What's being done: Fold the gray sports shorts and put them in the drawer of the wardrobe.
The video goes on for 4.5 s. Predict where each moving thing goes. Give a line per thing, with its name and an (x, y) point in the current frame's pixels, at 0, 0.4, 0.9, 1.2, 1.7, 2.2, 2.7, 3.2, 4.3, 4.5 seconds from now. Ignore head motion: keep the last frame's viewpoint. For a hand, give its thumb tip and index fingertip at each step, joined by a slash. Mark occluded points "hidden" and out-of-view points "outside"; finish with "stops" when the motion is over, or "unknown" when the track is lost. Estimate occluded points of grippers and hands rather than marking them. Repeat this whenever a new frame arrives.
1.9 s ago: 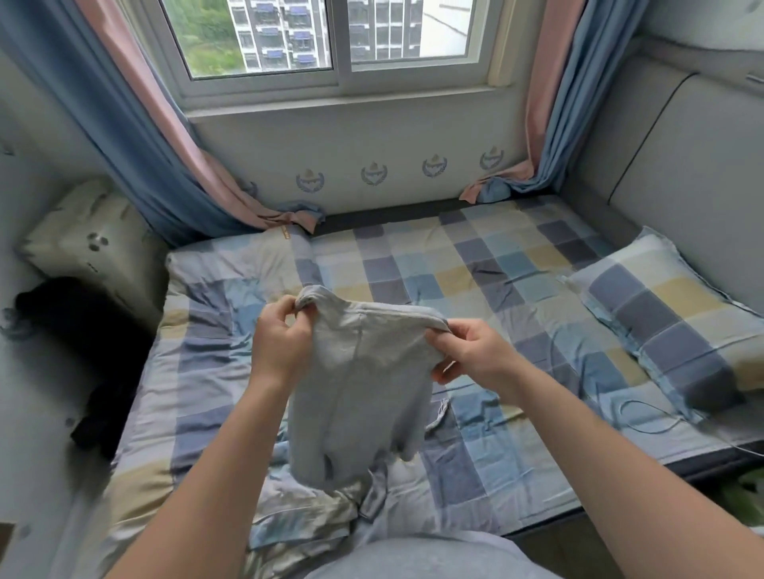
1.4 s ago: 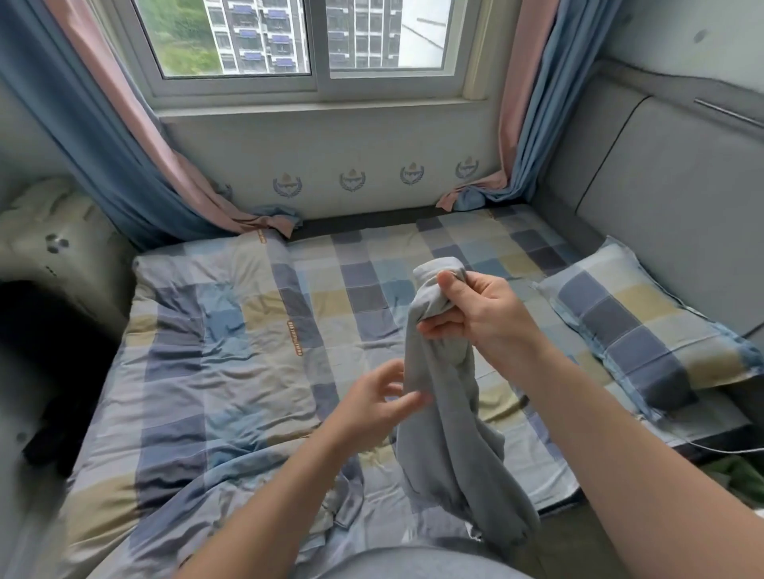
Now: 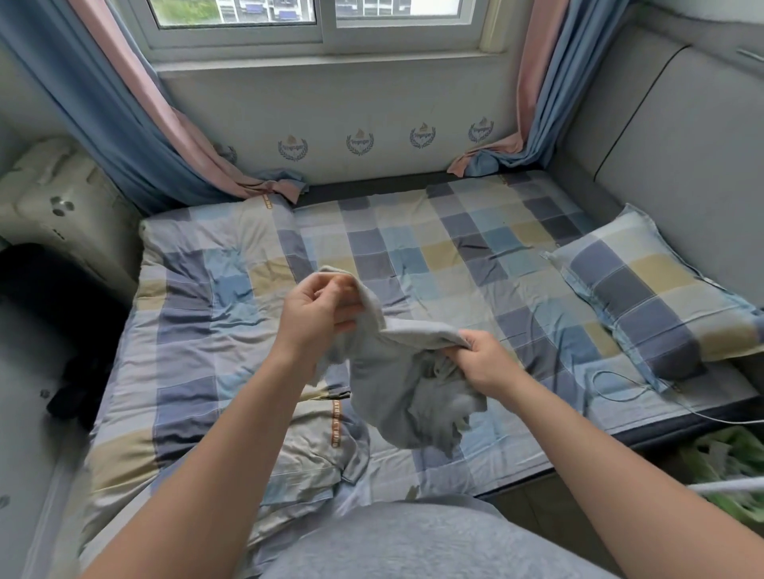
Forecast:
gray sports shorts: (406, 370) (431, 385) (417, 367) (361, 405) (376, 395) (410, 393) (401, 402) (393, 400) (387, 363) (386, 370)
left hand: (341, 281)/(354, 286) (433, 406)/(423, 374) (384, 340)/(380, 350) (381, 317)/(388, 323) (366, 336)/(366, 335) (289, 392)/(304, 382) (231, 386)/(250, 379) (250, 377)/(245, 373) (269, 312)/(270, 325) (313, 314)/(330, 318)
right hand: (441, 347)/(436, 359) (437, 313)/(427, 320) (483, 303)/(469, 306) (435, 330)/(442, 311) (429, 321)/(409, 314) (475, 324)/(484, 325) (572, 355)/(551, 350) (523, 343)/(525, 347) (495, 303)/(492, 311) (449, 311)/(436, 318)

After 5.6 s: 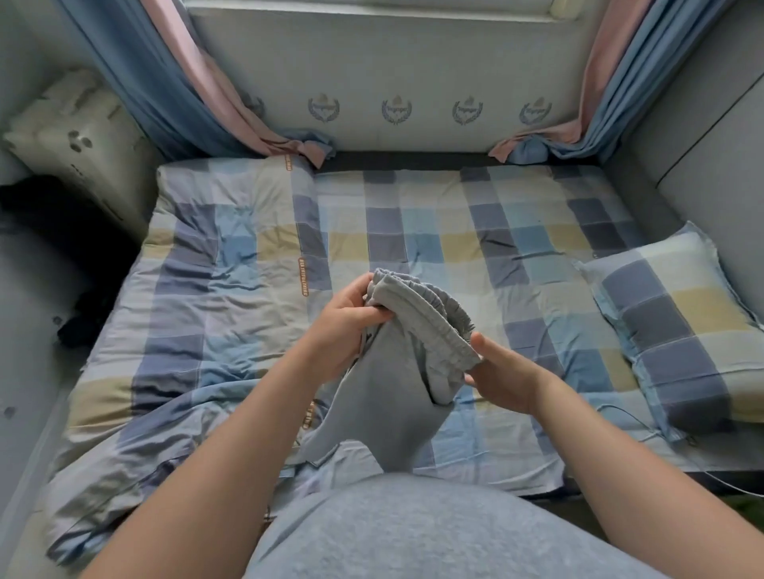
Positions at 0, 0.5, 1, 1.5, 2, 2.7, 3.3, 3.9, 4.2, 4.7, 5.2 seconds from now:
gray sports shorts: (396, 376) (493, 365) (525, 271) (473, 324) (439, 411) (442, 435) (436, 421) (440, 431) (464, 469) (506, 449) (582, 533)
left hand: (392, 319)/(403, 292) (452, 345)/(449, 329) (464, 234)/(477, 222) (434, 347)/(442, 339) (410, 518)/(417, 508) (410, 452)/(410, 451) (411, 410)/(380, 410) (426, 429)/(409, 434) (439, 460)/(426, 475) (484, 450)/(479, 481) (531, 475)/(539, 502)
right hand: (457, 341)/(428, 335) (528, 349)/(516, 337) (565, 232)/(559, 219) (517, 360)/(508, 338) (477, 521)/(473, 511) (466, 452)/(471, 446) (468, 404)/(488, 397) (456, 435)/(458, 441) (480, 447)/(478, 456) (521, 428)/(507, 434) (659, 553)/(630, 532)

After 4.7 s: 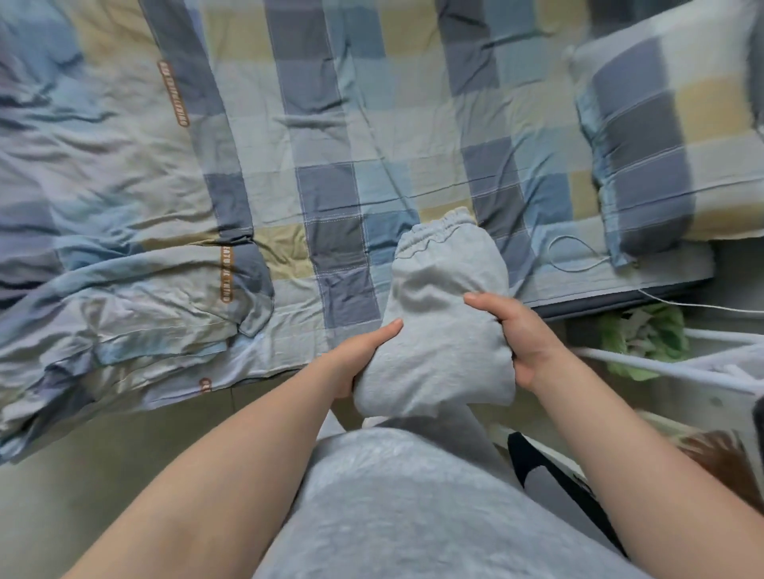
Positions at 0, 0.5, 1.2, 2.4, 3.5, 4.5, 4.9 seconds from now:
gray sports shorts: (439, 320) (508, 430) outside outside outside outside outside
left hand: (413, 322)/(409, 348) (460, 364)/(467, 388) outside outside outside outside outside
right hand: (458, 302)/(442, 303) (605, 483)/(570, 436) outside outside outside outside outside

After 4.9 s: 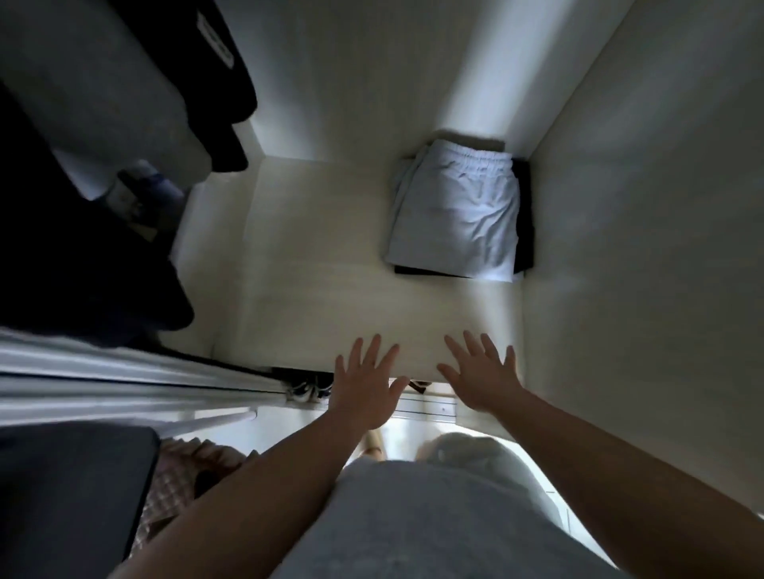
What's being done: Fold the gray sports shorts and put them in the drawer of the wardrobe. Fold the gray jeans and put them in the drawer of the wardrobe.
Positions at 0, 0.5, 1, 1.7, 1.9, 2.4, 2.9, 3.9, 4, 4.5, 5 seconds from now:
left hand: (403, 373)/(394, 340) (393, 493)/(357, 434) outside outside outside outside unknown
right hand: (441, 361)/(448, 333) (443, 491)/(429, 426) outside outside outside outside outside unknown

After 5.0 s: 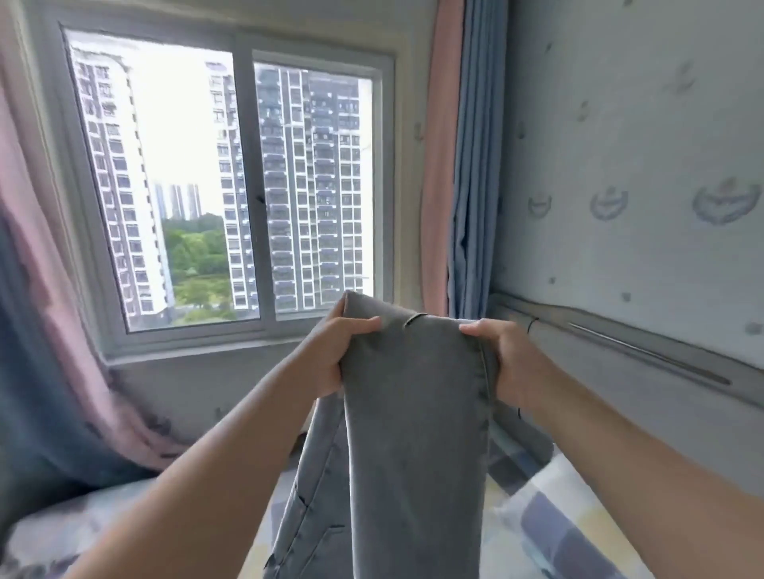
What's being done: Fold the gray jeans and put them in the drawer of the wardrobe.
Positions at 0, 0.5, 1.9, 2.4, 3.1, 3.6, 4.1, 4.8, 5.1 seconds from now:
gray jeans: (406, 448) outside outside (544, 568) outside outside outside outside outside
left hand: (384, 328)/(374, 294) outside outside/(495, 568) (539, 539)/(536, 527) (471, 452)/(467, 466) outside (481, 533)/(484, 529) (492, 537)/(487, 541) outside
right hand: (462, 332)/(436, 331) outside/(485, 565) outside/(549, 562) (577, 477)/(540, 482) outside (535, 512)/(532, 517) outside/(521, 561) outside (535, 548)/(528, 559)

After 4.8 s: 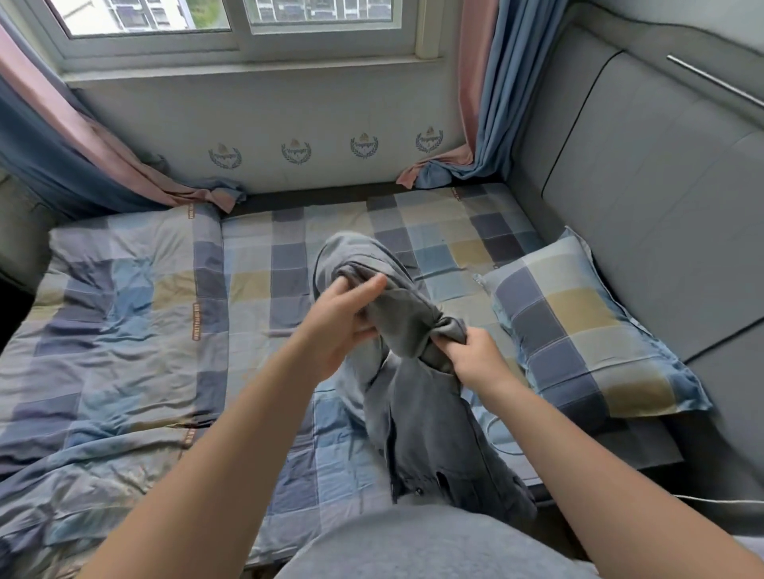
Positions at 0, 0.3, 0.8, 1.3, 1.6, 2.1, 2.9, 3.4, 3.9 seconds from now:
gray jeans: (415, 388) (452, 408) (405, 371) (390, 380) (372, 383) (431, 409) (382, 373) (414, 375) (390, 362)
left hand: (387, 277)/(389, 281) (443, 374)/(419, 347) (401, 345)/(402, 338) (334, 294)/(347, 293) (327, 299)/(342, 308) (427, 369)/(410, 326) (324, 307)/(339, 293) (389, 381)/(382, 369) (266, 355)/(276, 339)
right hand: (432, 335)/(431, 345) (456, 298)/(444, 305) (418, 274)/(415, 271) (402, 398)/(402, 329) (411, 368)/(404, 375) (406, 318)/(411, 325) (444, 407)/(438, 413) (435, 296)/(431, 306) (487, 278)/(465, 269)

